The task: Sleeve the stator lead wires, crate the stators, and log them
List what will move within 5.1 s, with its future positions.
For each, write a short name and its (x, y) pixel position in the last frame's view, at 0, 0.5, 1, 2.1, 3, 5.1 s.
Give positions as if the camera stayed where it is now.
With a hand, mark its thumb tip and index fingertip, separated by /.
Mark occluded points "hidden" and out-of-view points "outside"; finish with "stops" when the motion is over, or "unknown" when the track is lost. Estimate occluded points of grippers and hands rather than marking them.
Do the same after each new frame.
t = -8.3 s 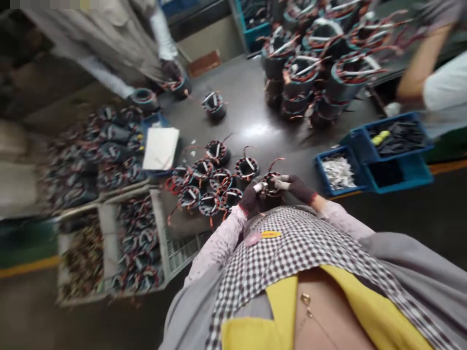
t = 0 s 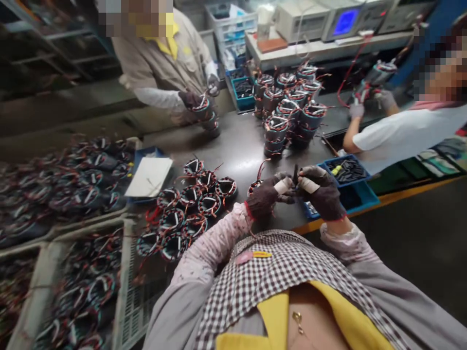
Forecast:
black stator with red lead wires: (258, 193) (265, 195) (267, 196) (268, 195) (273, 195) (268, 197)
thin black insulating sleeve: (296, 175) (300, 177) (283, 193) (281, 193) (286, 191) (278, 193)
left hand: (299, 179)/(293, 179) (267, 175)/(262, 176) (271, 203)/(268, 198) (269, 180)/(262, 181) (277, 183)/(269, 182) (276, 185)/(269, 186)
right hand: (296, 177)/(299, 174) (296, 182)/(295, 180) (287, 195)/(283, 194) (285, 193)/(281, 193) (287, 187)/(284, 180) (280, 208)/(276, 212)

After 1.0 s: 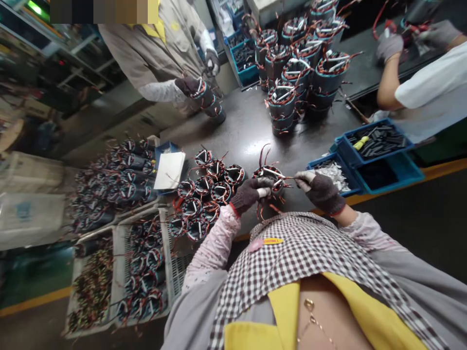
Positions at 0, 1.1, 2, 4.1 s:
left hand: (274, 190)/(272, 185) (272, 166)/(266, 167) (279, 169)/(272, 168) (276, 172)/(271, 173)
right hand: (295, 180)/(291, 179) (292, 177)/(289, 178) (291, 172)/(290, 164) (289, 193)/(286, 197)

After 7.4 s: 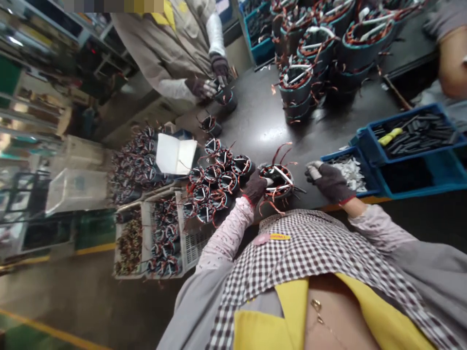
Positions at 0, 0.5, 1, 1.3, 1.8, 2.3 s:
right hand: (303, 171)/(300, 175) (280, 172)/(284, 166) unknown

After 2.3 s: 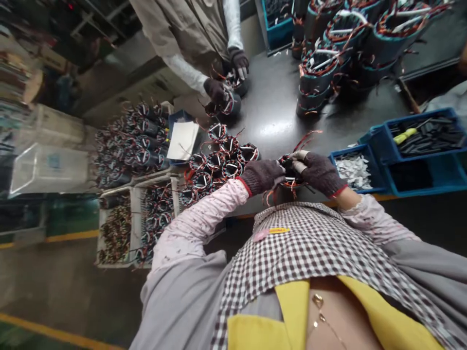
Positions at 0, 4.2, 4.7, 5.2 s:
left hand: (281, 179)/(279, 172) (280, 185)/(286, 178) (281, 189)/(290, 181) (276, 186)/(285, 181)
right hand: (293, 162)/(286, 159) (281, 166)/(282, 166) (279, 166)/(282, 166) (281, 169)/(282, 169)

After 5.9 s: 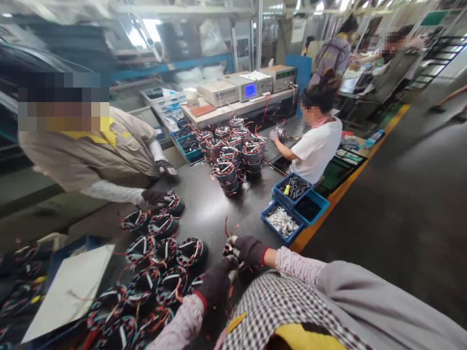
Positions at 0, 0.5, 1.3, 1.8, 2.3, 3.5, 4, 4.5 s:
black stator with red lead wires: (234, 257) (234, 260) (239, 256) (238, 256) (222, 240) (215, 235) stops
left hand: (230, 276)/(239, 266) (223, 264)/(220, 258) (250, 271)/(247, 260) (253, 261)/(250, 255) (220, 240)/(218, 243) (246, 272)/(241, 262) (245, 274)/(243, 266) unknown
right hand: (233, 254)/(226, 258) (232, 252)/(233, 251) (287, 217)/(283, 215) (241, 238)/(241, 239) (269, 236)/(268, 238) (235, 250)/(235, 251) (235, 250)/(234, 252) (234, 243)/(236, 243)

